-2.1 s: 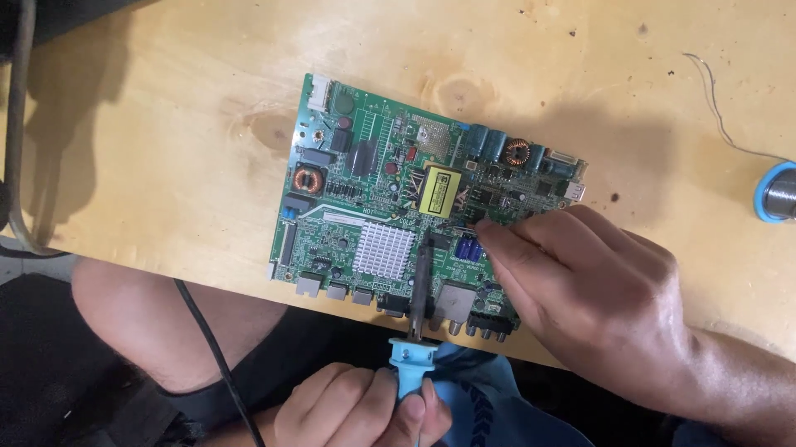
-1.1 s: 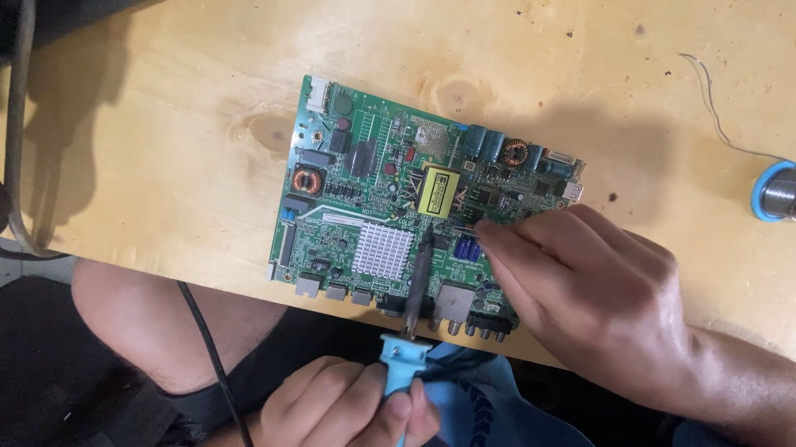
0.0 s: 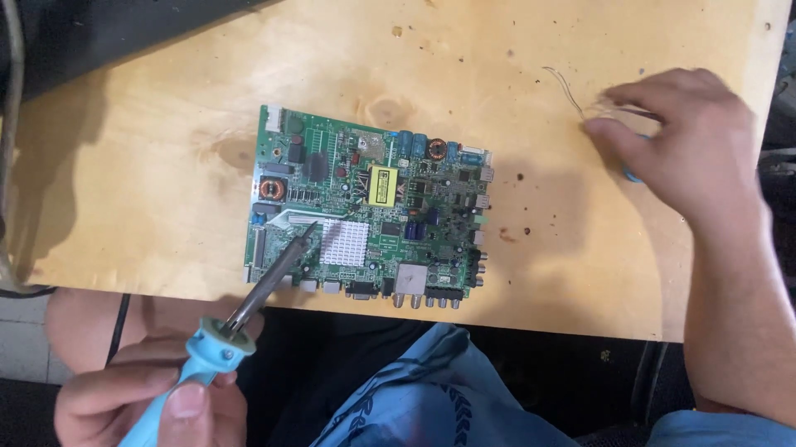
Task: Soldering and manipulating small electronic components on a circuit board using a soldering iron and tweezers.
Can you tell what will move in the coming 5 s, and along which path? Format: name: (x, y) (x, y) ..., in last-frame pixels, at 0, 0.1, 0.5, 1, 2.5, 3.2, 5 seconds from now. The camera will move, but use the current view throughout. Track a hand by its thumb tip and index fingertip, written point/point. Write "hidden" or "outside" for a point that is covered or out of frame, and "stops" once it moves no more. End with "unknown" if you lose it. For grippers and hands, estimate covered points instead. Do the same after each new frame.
soldering iron with light blue handle: (218, 348) (220, 347) (266, 320) (300, 287) (340, 292) (340, 294) (342, 301)
metal tweezers: (628, 109) (596, 98) (514, 128) hidden (442, 236) (433, 232) (436, 231)
blue spool of solder wire: (634, 173) (629, 169) (607, 153) (569, 126) (562, 128) stops
left hand: (189, 379)/(170, 377) (197, 377)/(172, 382) (256, 343)/(227, 337) (292, 307)/(266, 320) (340, 313)/(321, 326) (344, 319)/(321, 325) (345, 330)/(324, 325)
right hand: (592, 120)/(614, 96) (562, 104)/(567, 104) (479, 148)/(476, 132) (418, 170)/(403, 183) (428, 183)/(412, 192) (399, 201)/(406, 191) (404, 196)/(414, 192)

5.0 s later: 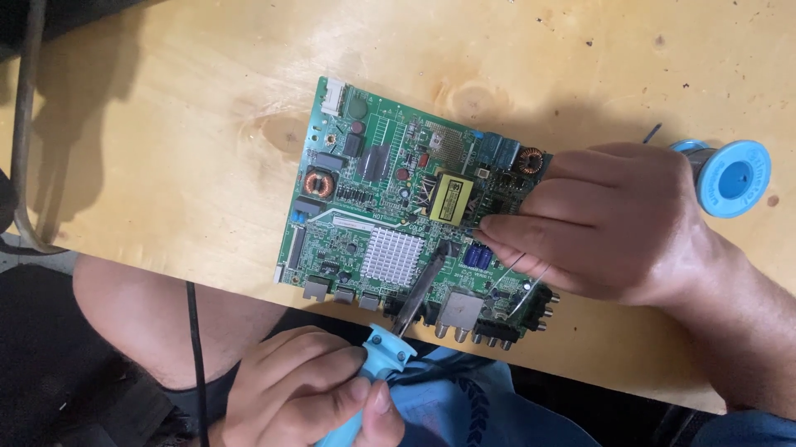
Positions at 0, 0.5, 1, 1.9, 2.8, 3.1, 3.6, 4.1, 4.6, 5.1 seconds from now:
soldering iron with light blue handle: (387, 350) hidden hidden (446, 363) (447, 362) (446, 361) (325, 408) (401, 390) (431, 363) (433, 359)
metal tweezers: (516, 283) (519, 274) (525, 280) (527, 279) (529, 276) stops
blue spool of solder wire: (718, 175) (727, 170) (743, 176) (739, 187) stops
right hand: (484, 229)/(497, 226) (484, 225)/(500, 223) (482, 235)/(499, 228) (482, 242)/(499, 235) (486, 245)/(502, 233) (485, 241)/(503, 232) (483, 239)/(505, 232) (483, 233)/(507, 230) (487, 235)/(506, 230) (489, 237)/(506, 231)

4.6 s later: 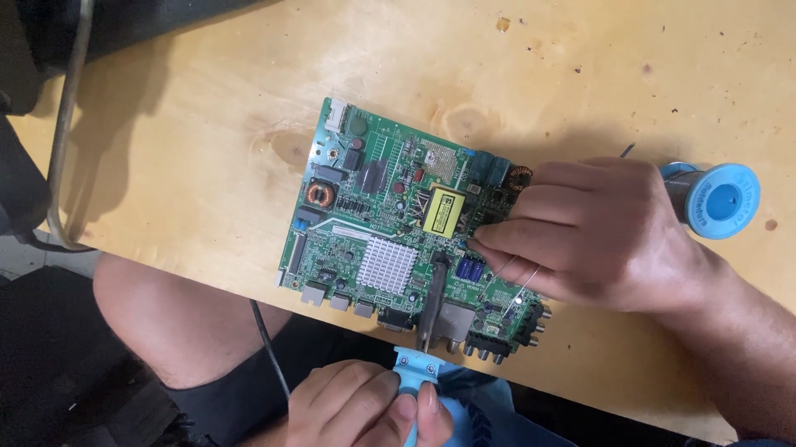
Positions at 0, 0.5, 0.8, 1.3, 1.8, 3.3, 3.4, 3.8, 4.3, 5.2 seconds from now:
soldering iron with light blue handle: (418, 366) (420, 362) (420, 362) (414, 368) (416, 361) (76, 419) (91, 419) outside (362, 395) (378, 375)
metal tweezers: (516, 278) (515, 280) (515, 280) (514, 283) (516, 282) (590, 315) (636, 342) (669, 309) (703, 275) (747, 252)
blue spool of solder wire: (708, 199) (708, 198) (707, 198) (707, 198) (709, 198) (735, 194) (702, 213) (740, 234) (732, 202) (754, 200)
left hand: (431, 387)/(401, 418) (435, 387)/(404, 411) (436, 387)/(408, 409) (421, 387)/(397, 403) (429, 388)/(406, 403) (93, 414)/(100, 435) outside outside (366, 436)/(343, 424) (386, 417)/(365, 401)
right hand: (474, 243)/(494, 240) (477, 246)/(493, 240) (476, 247)/(492, 240) (475, 247)/(493, 241) (476, 246)/(496, 240) (515, 271)/(560, 271) (552, 290)/(617, 295) (532, 268)/(546, 245) (680, 201)/(669, 228) (763, 185)/(733, 208)

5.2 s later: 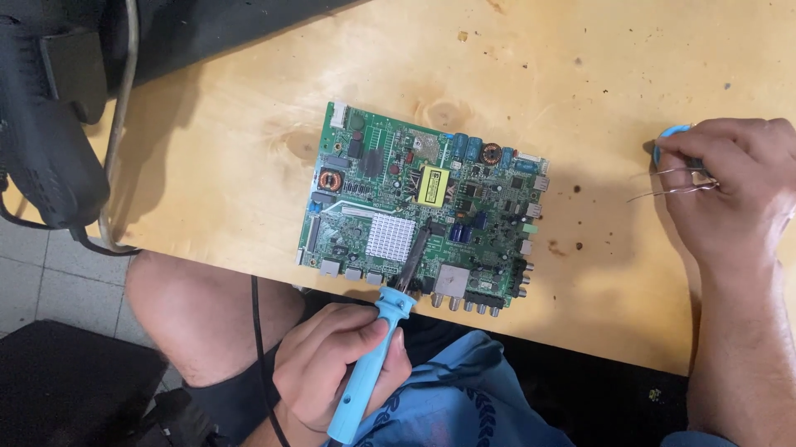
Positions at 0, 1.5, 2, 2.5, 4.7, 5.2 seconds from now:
soldering iron with light blue handle: (396, 304) (154, 345) (148, 220) (196, 150) (203, 166) (205, 175)
metal tweezers: (682, 189) (749, 142) (710, 215) (664, 198) (745, 114) (584, 21)
blue spool of solder wire: (679, 148) (734, 155) (752, 153) stops
left hand: (406, 336)/(387, 326) (137, 362)/(133, 367) (100, 258)/(89, 242) (163, 171)/(163, 159) (217, 184)/(178, 175) (166, 192)/(167, 183)
right hand: (683, 134)/(664, 155) (738, 135)/(730, 122) (668, 203)/(679, 190) (657, 199)/(644, 171) (746, 137)/(741, 122) (570, 30)/(577, 19)

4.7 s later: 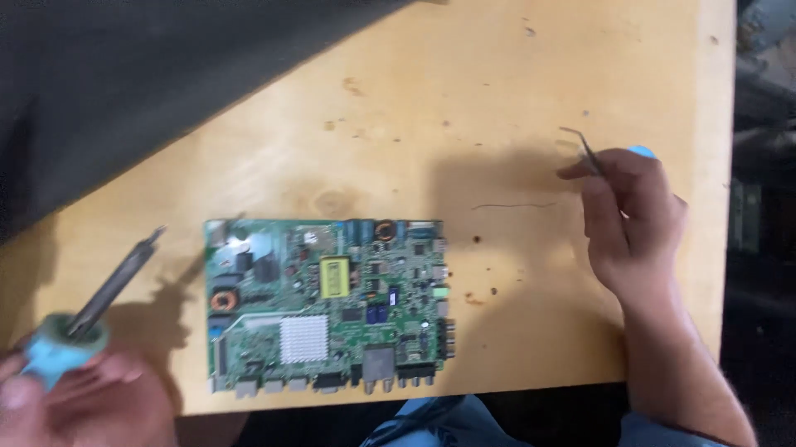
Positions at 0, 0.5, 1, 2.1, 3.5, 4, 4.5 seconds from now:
soldering iron with light blue handle: (66, 343) (70, 352) (68, 362) (67, 362) (287, 436) (362, 384) (366, 355)
metal tweezers: (592, 159) (427, 108) (393, 113) (368, 131) (402, 257) (405, 253) (407, 251)
left hand: (96, 346)/(24, 379) (17, 396)/(23, 377) (15, 399)/(26, 386) (15, 400)/(22, 382) outside/(288, 443) (360, 396)/(353, 409) (389, 376)/(367, 388)
right hand: (598, 179)/(591, 167) (418, 116)/(420, 108) (392, 119)/(388, 111) (377, 137)/(371, 127) (419, 256)/(416, 260) (424, 254)/(419, 255) (426, 255)/(419, 254)

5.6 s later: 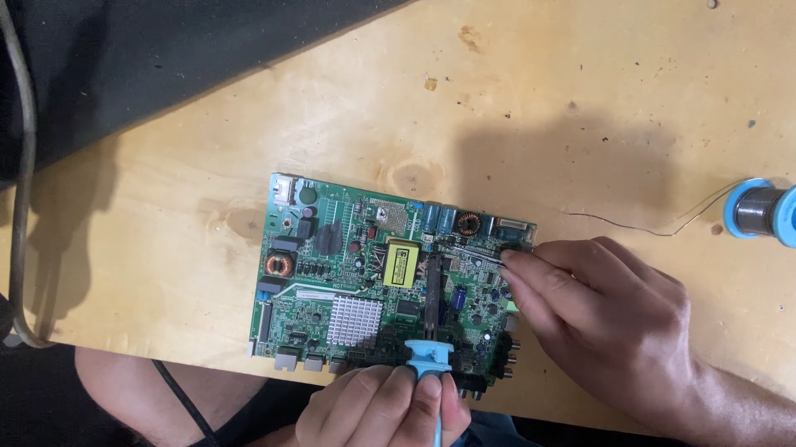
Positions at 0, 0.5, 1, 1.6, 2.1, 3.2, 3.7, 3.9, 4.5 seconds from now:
soldering iron with light blue handle: (429, 356) (412, 387) (418, 383) (429, 358) (431, 361) (433, 359) (432, 356) (433, 356) (429, 363)
metal tweezers: (495, 255) (494, 256) (497, 255) (519, 249) (510, 252) stops
left hand: (449, 386)/(423, 397) (431, 418)/(417, 406) (420, 403)/(403, 415) (450, 389)/(421, 398) (452, 393)/(425, 395) (452, 389)/(424, 394) (450, 387)/(424, 394) (450, 386)/(424, 394) (447, 396)/(423, 400)
right hand: (516, 262)/(508, 259) (515, 259)/(508, 261) (512, 263)/(511, 257) (546, 247)/(540, 252) (529, 262)/(527, 259) (534, 256)/(530, 257) stops

